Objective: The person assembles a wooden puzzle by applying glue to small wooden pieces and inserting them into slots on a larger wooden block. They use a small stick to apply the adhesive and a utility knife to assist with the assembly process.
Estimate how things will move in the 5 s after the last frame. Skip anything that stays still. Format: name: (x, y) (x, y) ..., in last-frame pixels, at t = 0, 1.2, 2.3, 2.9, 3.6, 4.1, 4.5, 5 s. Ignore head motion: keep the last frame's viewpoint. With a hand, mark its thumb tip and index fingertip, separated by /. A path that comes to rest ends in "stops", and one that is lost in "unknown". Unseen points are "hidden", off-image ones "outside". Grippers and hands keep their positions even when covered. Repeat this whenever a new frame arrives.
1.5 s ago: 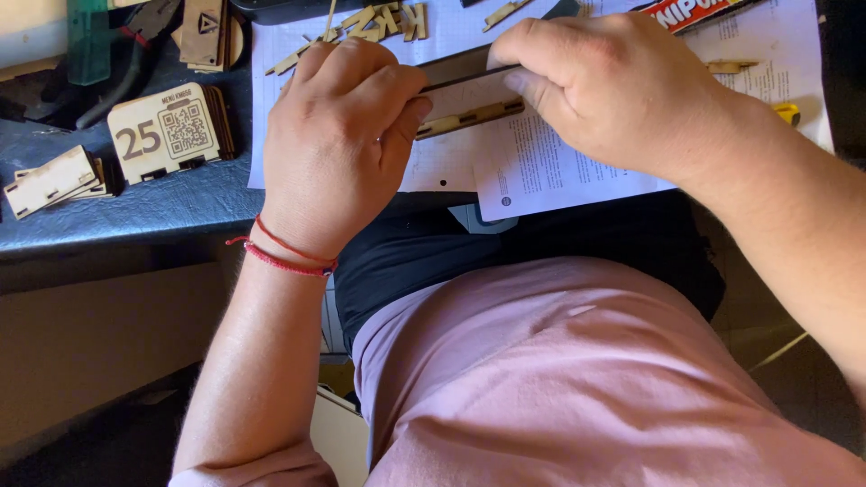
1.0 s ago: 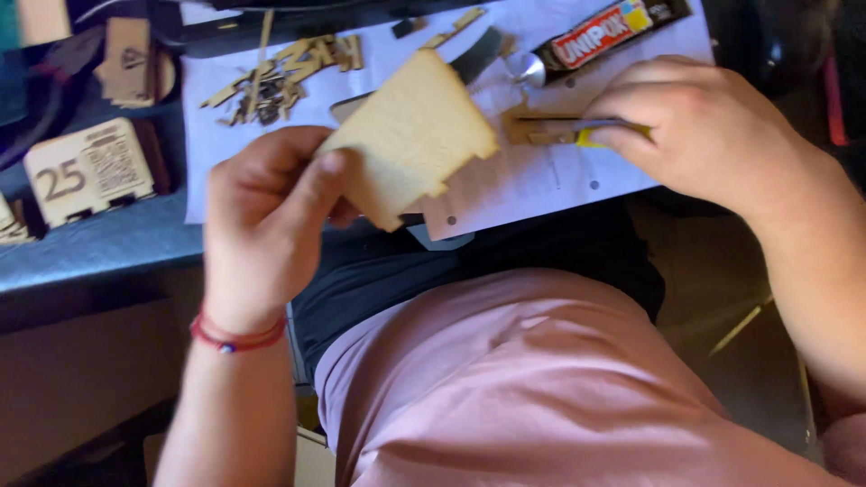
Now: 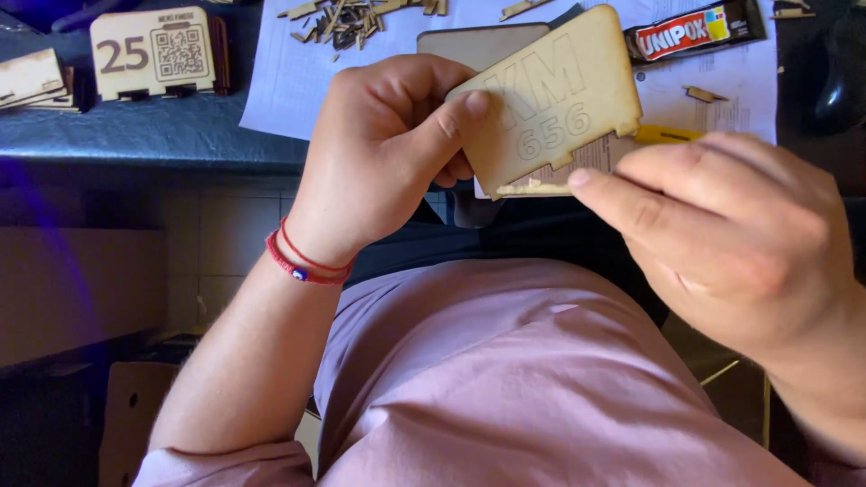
tabbed wooden panel engraved KM 656: (544, 103) (562, 84) (461, 52) (485, 65) (483, 71) (475, 86) (477, 83) (482, 80)
thin wooden glue stick: (562, 189) (681, 132) (642, 101) hidden hidden hidden hidden hidden
left hand: (481, 94)/(482, 124) (471, 92)/(478, 106) (395, 59)/(398, 56) (443, 71)/(437, 82) (436, 75)/(437, 75) (437, 88)/(437, 78) stops
right hand: (617, 163)/(579, 179) (703, 121)/(674, 140) (643, 95)/(641, 88) (547, 60)/(523, 53) (551, 61)/(509, 56) (546, 83)/(547, 98) (539, 81)/(529, 95) (529, 86)/(542, 90)

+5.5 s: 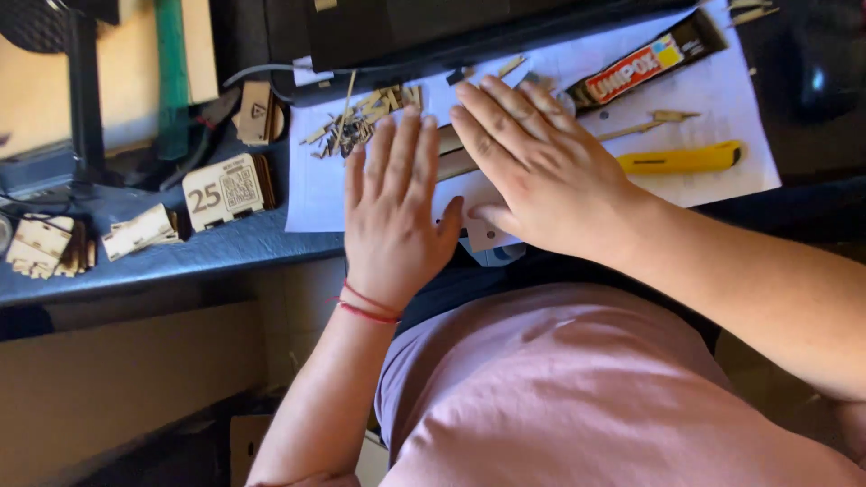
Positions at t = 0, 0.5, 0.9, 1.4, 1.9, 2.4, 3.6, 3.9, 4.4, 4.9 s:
tabbed wooden panel engraved KM 656: (452, 156) (454, 155) (463, 154) (408, 132) (390, 142) (435, 257) (489, 361) (499, 373) (513, 395) (513, 384)
slotted wooden base with attached panel: (452, 168) (452, 168) (452, 168) (425, 98) (380, 110) (480, 239) (483, 294) (490, 311) (501, 328) (500, 320)
left hand: (459, 194)/(428, 124) (435, 202)/(438, 122) (433, 132)/(443, 122) (361, 114)/(370, 100) (333, 179)/(329, 164) (476, 379)/(383, 176) (452, 460)/(429, 290) (474, 473)/(439, 318) outside/(456, 337) (491, 482)/(461, 329)
right hand: (484, 213)/(457, 112) (487, 208)/(459, 114) (491, 243)/(486, 202) (494, 239)/(491, 207) (452, 261)/(477, 119) (485, 344)/(460, 169) (540, 438)/(535, 235) (537, 466)/(561, 232) (543, 483)/(558, 277) (542, 470)/(550, 272)

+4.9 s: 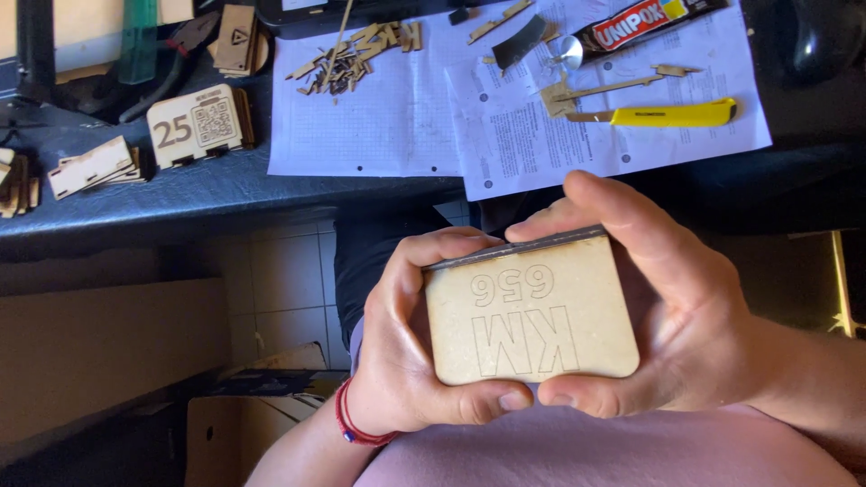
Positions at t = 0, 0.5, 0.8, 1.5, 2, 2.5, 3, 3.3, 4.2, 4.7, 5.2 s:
tabbed wooden panel engraved KM 656: (529, 310) (520, 290) (491, 275) (395, 228) (355, 243) (429, 254) (452, 280) (456, 278) (459, 283) (452, 276) (448, 272)
slotted wooden base with attached panel: (514, 248) (504, 233) (488, 219) (384, 268) (336, 272) (392, 273) (410, 293) (411, 290) (413, 286) (402, 282) (398, 280)
small pointed wooden scrap: (674, 70) (674, 70) (674, 70) (674, 70) (697, 64) (656, 88) (433, 195) (442, 203) (448, 195) (464, 229) (475, 252)
left hand: (512, 400)/(476, 250) (507, 376)/(471, 233) (467, 368)/(409, 199) (390, 278)/(337, 187) (318, 285)/(346, 233) (376, 279)/(426, 223) (399, 312)/(449, 225) (405, 308)/(454, 225) (407, 300)/(466, 231) (396, 293)/(456, 213) (391, 291)/(451, 213)
right hand: (557, 399)/(580, 181) (543, 366)/(557, 179) (534, 338)/(534, 168) (469, 294)/(463, 168) (695, 77)/(685, 59) (644, 100)/(649, 83) (443, 190)/(447, 189) (457, 205)/(457, 200) (450, 188)/(441, 189) (461, 220)/(456, 217) (479, 240)/(470, 239)

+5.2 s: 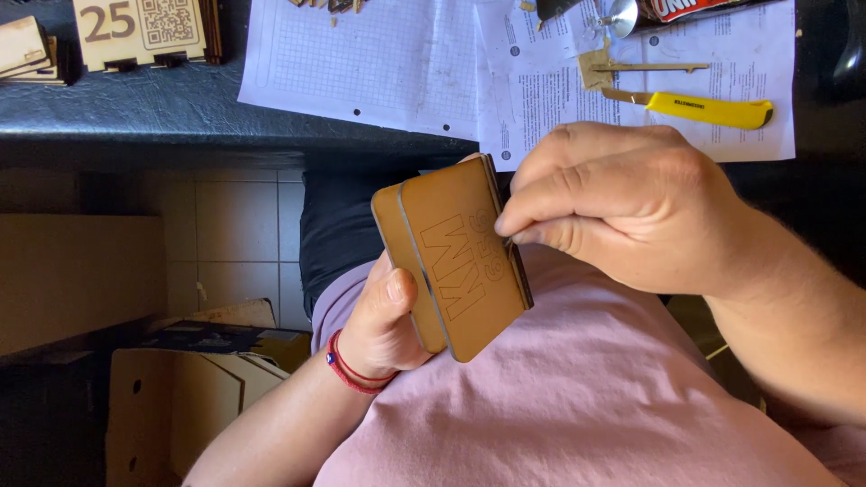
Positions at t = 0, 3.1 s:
left hand: (405, 277)/(470, 187) (590, 24)/(520, 50)

